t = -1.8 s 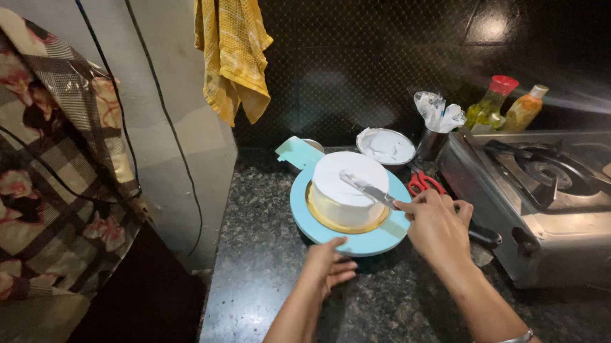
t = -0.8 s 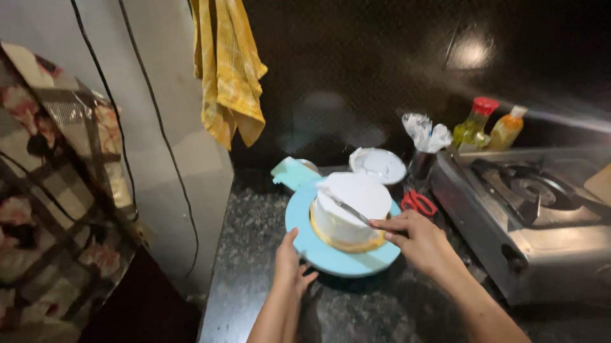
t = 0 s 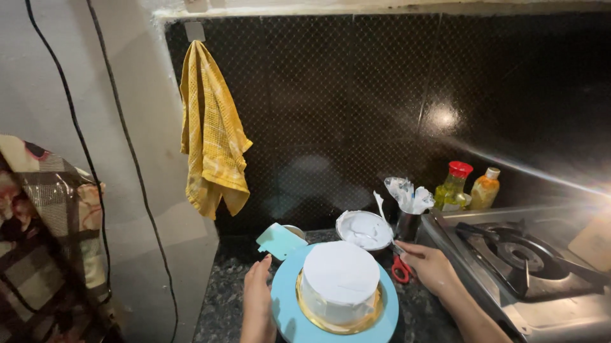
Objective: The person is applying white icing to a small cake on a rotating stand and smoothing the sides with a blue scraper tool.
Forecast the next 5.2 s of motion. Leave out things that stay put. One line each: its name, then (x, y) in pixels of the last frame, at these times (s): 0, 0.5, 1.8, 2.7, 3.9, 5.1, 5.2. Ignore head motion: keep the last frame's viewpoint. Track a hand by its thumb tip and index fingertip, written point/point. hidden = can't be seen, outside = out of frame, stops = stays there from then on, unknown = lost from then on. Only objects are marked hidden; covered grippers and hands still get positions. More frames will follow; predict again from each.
black-handled icing spatula: (396, 248) (397, 263) (399, 255) (408, 273) (369, 233) (358, 228) (358, 229)
left hand: (266, 257)/(266, 261) (268, 253)/(262, 263) (269, 277)/(278, 280) (280, 283)/(265, 296) (276, 250)/(263, 253) (287, 247)/(290, 253) (289, 249)/(290, 254)
right hand: (404, 257)/(399, 245) (399, 270)/(394, 257) (402, 258)/(395, 248) (407, 265)/(399, 259) (365, 240)/(364, 228) (346, 218)/(346, 210) (346, 217)/(346, 210)

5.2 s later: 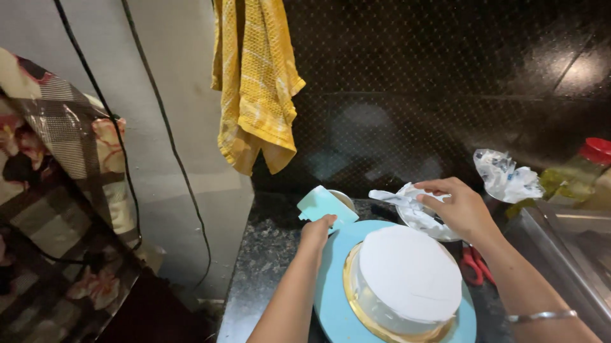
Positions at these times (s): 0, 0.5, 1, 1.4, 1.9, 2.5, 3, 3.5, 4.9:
light blue cake turntable: (395, 292) (395, 292) (395, 292) (395, 292) (395, 292) (394, 302) (389, 297) (395, 305) (393, 301)
white iced cake on gold board: (407, 282) (407, 282) (407, 282) (407, 282) (407, 282) (399, 275) (395, 268) (395, 272) (396, 277)
light blue flat scraper: (327, 208) (313, 192) (381, 229) (426, 286) (539, 263) (480, 262) (476, 276) (480, 290) (491, 322)
left hand: (334, 217)/(334, 221) (313, 222)/(313, 213) (328, 242)/(350, 230) (361, 288)/(393, 283) (337, 260)/(325, 245) (335, 285)/(308, 273) (339, 305)/(326, 318) (351, 324)/outside outside
right hand: (420, 197)/(419, 186) (456, 213)/(451, 201) (430, 240)/(434, 210) (454, 291)/(462, 231) (567, 306)/(586, 298) (495, 297)/(506, 281) (491, 316)/(503, 298) (491, 334)/(504, 315) outside

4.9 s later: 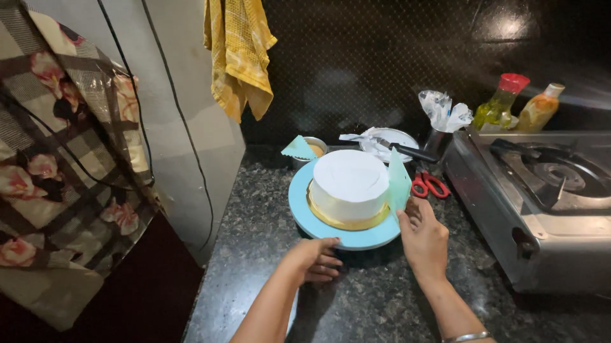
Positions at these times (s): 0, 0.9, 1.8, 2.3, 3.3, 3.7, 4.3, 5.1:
left hand: (334, 238)/(330, 248) (348, 244)/(345, 250) (339, 232)/(339, 243) (334, 226)/(337, 237) (342, 241)/(344, 246) (336, 236)/(334, 240) (357, 245)/(354, 247) (333, 233)/(317, 240)
right hand: (400, 211)/(408, 201) (398, 216)/(409, 207) (395, 216)/(404, 205) stops

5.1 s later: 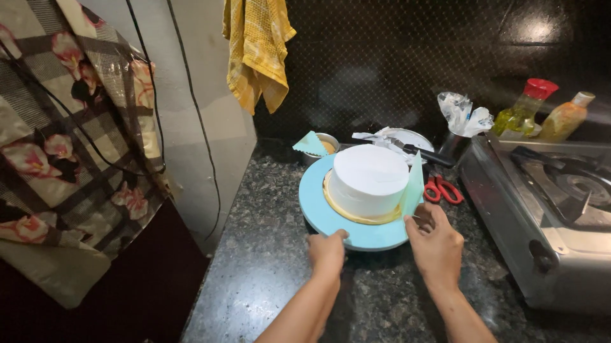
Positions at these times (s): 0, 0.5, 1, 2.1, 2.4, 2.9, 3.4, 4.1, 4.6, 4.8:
left hand: (345, 231)/(328, 238) (333, 224)/(321, 225) (333, 226)/(324, 229) (361, 243)/(361, 250) (345, 233)/(343, 240) (347, 231)/(349, 240) (358, 237)/(357, 246) (349, 237)/(347, 245) (351, 235)/(348, 243) (360, 240)/(357, 246)

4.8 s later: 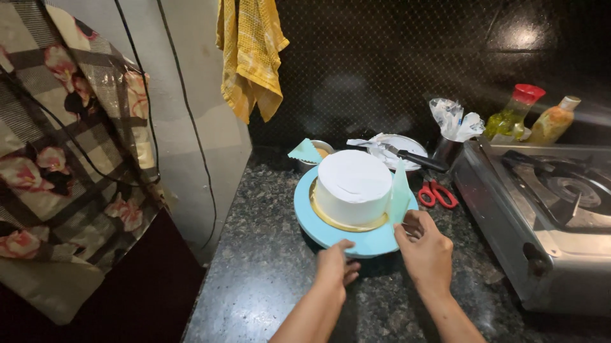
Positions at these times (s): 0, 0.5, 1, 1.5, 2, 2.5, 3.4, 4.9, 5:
light blue flat scraper: (401, 194) (399, 193) (401, 194) (404, 194) (413, 197) (440, 189) (396, 208) (341, 72) (346, 50)
left hand: (352, 243)/(350, 250) (359, 247)/(360, 251) (362, 248)/(358, 248) (365, 251)/(366, 254) (382, 259)/(375, 256) (372, 251)/(367, 254) (353, 171)/(367, 207) (313, 68)/(326, 79) (315, 47)/(329, 59)
right hand: (396, 225)/(407, 214) (397, 223)/(408, 213) (396, 222)/(406, 213) (399, 223)/(412, 213) (412, 224)/(424, 217) (446, 216)/(463, 210) (422, 192)/(410, 180) (411, 100)/(405, 99) (414, 96)/(400, 98)

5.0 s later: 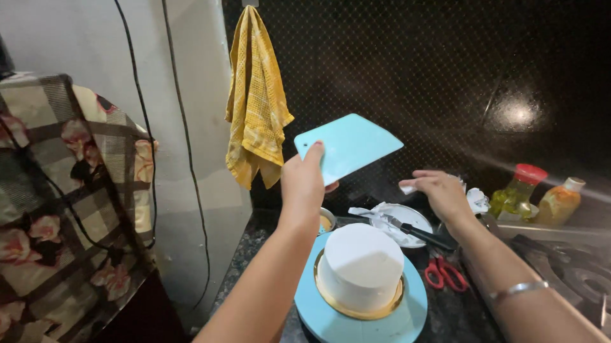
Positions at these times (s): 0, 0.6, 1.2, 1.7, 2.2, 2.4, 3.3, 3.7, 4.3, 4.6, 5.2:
light blue flat scraper: (348, 147) (358, 144) (347, 161) (346, 164) (346, 166) (345, 166) (362, 175) (395, 187) (455, 245) (450, 256) (435, 263)
left hand: (318, 143)/(332, 153) (335, 139)/(345, 152) (326, 156)/(334, 169) (324, 158)/(333, 171) (325, 160)/(333, 172) (324, 160)/(333, 174) (347, 160)/(344, 171) (366, 157)/(358, 174) (293, 232)/(288, 251) (290, 236)/(299, 254) (293, 246)/(306, 262)
right hand: (420, 183)/(405, 182) (404, 189)/(402, 189) (406, 192)/(404, 200) (404, 200)/(406, 200) (406, 201)/(406, 206) (405, 203)/(407, 202) (395, 138)/(384, 131) (418, 184)/(407, 173) (468, 268)/(481, 261) (464, 281)/(474, 272) (447, 291)/(457, 279)

